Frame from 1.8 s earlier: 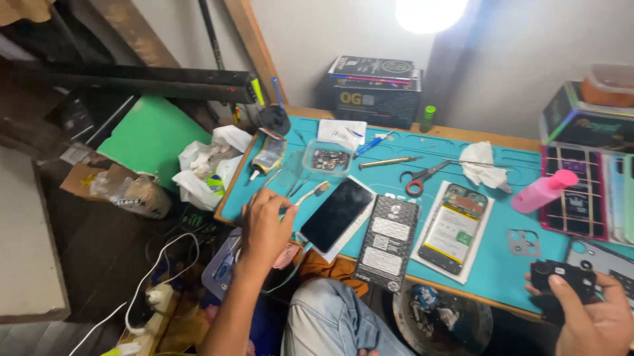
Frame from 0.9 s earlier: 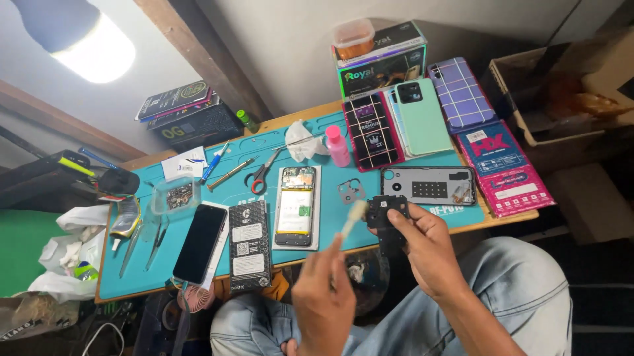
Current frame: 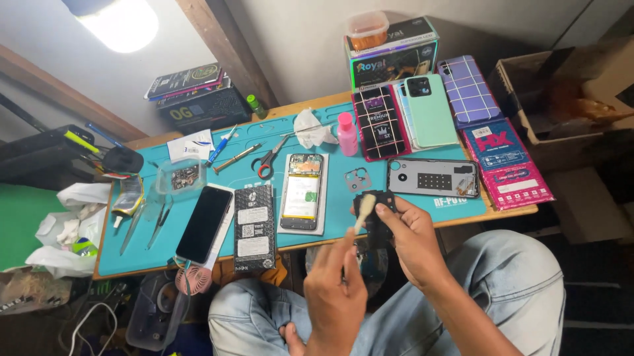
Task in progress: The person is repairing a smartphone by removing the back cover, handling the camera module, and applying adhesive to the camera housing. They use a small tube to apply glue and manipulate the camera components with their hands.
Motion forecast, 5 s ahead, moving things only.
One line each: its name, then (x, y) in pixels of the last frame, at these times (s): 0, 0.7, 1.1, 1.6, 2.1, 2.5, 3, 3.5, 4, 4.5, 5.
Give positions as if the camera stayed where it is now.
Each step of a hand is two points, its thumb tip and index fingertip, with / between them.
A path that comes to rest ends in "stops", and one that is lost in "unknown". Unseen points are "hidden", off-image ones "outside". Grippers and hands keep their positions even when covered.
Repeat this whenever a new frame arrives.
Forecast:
green and white toothbrush: (355, 235) (348, 249) (340, 246) (356, 253) (336, 249) (201, 235) (141, 224) stops
black motherboard cover with flap: (375, 208) (393, 217) (384, 218) (387, 218) (390, 221) (402, 211) (379, 211) (369, 212) (363, 216) stops
mint green phone back cover: (429, 111) (429, 111) (429, 111) (429, 111) (429, 111) (429, 111) (429, 111) (429, 111) (429, 111) (431, 109) (445, 115)
small square camera trim plate: (358, 180) (358, 180) (358, 180) (358, 180) (358, 180) (358, 180) (358, 180) (358, 180) (358, 180) (361, 176) (355, 166)
left hand: (349, 251)/(353, 228) (342, 264)/(341, 245) (331, 265)/(329, 245) (343, 276)/(348, 252) (328, 266)/(329, 242) (189, 250)/(190, 236) (131, 229)/(130, 218) (268, 217)/(264, 209) (361, 187)/(355, 168) (360, 185)/(353, 168) (348, 170)/(352, 172)
right hand: (378, 204)/(361, 202) (383, 224)/(408, 205) (372, 223)/(368, 215) (379, 221)/(372, 215) (382, 225)/(375, 216) (396, 211)/(399, 204) (375, 209)/(378, 193) (371, 206)/(377, 187) (426, 110)/(462, 94) (415, 113)/(453, 91) (438, 115)/(447, 98)

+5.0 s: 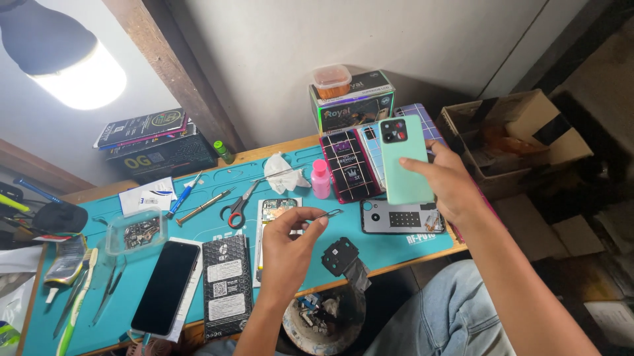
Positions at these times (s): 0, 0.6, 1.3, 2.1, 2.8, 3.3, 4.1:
mint green phone back cover: (406, 160) (367, 253) (375, 252) (368, 265) (370, 271) (370, 273) (371, 277)
small square camera trim plate: (329, 214) (343, 246) (342, 234) (338, 237) (345, 242) stops
left hand: (323, 218)/(326, 219) (339, 251)/(336, 241) (329, 254)/(327, 247) (315, 240)/(322, 232) (322, 239)/(329, 233) (322, 241)/(327, 235) (329, 241)/(333, 241)
right hand: (400, 161)/(405, 144) (362, 248)/(357, 250) (373, 249)/(396, 180) (362, 259)/(366, 207) (359, 259)/(361, 213) (360, 256)/(361, 214) (364, 249)/(366, 219)

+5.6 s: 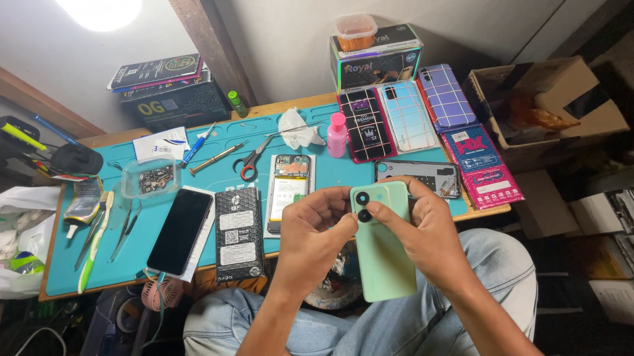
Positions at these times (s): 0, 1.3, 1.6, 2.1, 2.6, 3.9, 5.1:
mint green phone back cover: (383, 242) (422, 220) (420, 210) (421, 210) (420, 206) (408, 218) (410, 219)
left hand: (353, 217)/(361, 195) (334, 179)/(335, 176) (331, 180)/(331, 182) (334, 185)/(329, 181) (345, 173)/(344, 176) (391, 183)/(383, 165) (382, 181)/(387, 172)
right hand: (372, 204)/(375, 187) (441, 186)/(389, 184) (438, 175)/(386, 173) (443, 185)/(390, 180) (443, 177)/(391, 175) (415, 196)/(383, 188) (415, 192)/(378, 198)

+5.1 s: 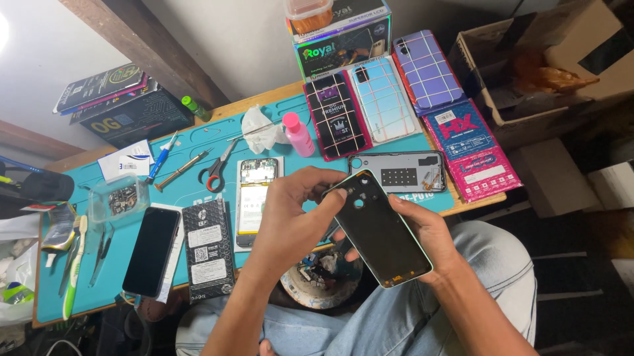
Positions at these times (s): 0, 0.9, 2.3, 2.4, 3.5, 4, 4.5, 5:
mint green phone back cover: (378, 229) (358, 233) (361, 241) (359, 241) (360, 221) (336, 243) (263, 284) (230, 327)
small square camera trim plate: hidden (352, 202) (351, 203) (351, 203) (363, 189) (342, 207) (261, 245) hidden
left hand: (339, 192)/(346, 179) (340, 207)/(350, 198) (351, 204)/(354, 202) (353, 205)/(355, 203) unknown
right hand: (384, 196)/(347, 203) (364, 203)/(355, 194) (361, 201)/(354, 199) (359, 200)/(351, 198) (373, 183)/(370, 182) (351, 202)/(346, 193) (275, 240)/(271, 237) (202, 274)/(181, 271)

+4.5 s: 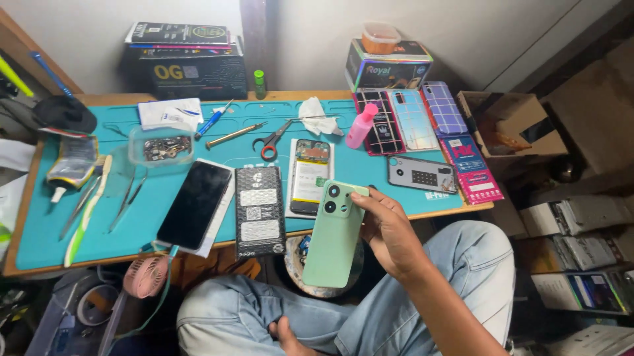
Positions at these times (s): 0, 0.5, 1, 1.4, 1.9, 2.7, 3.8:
mint green phone back cover: (335, 234) (306, 267) (214, 258) (214, 254) (234, 252) (262, 240) (282, 245)
black patterned packaging sleeve: (260, 211) (260, 211) (260, 211) (281, 213) (357, 260) (335, 264) (319, 259)
right hand: (356, 196)/(348, 194) (301, 209)/(273, 207) (253, 205)/(291, 175) (292, 182)/(288, 163) (331, 282)/(340, 215) (322, 297)/(326, 226) (306, 291)/(310, 221)

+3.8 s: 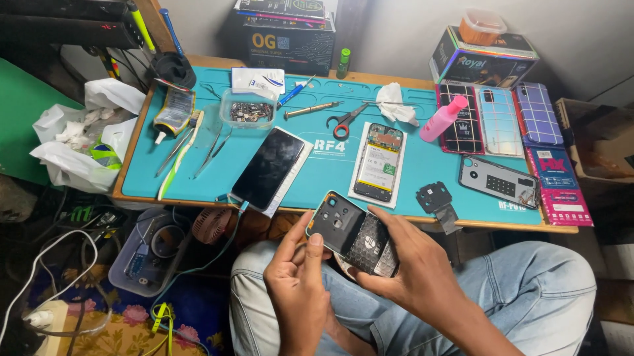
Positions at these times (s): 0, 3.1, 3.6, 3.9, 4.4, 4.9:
black motherboard cover with flap: (434, 198) (434, 198) (434, 198) (434, 198) (423, 199) (517, 174)
left hand: (317, 237)/(310, 212) (428, 256)/(426, 262) (377, 251)/(375, 255) (400, 239)/(400, 242) (376, 238)/(377, 240) (393, 227)/(394, 228)
right hand: (354, 272)/(370, 206) outside (531, 209)/(527, 185) (474, 212)/(471, 194) (413, 213)/(424, 185) (516, 178)/(523, 167)

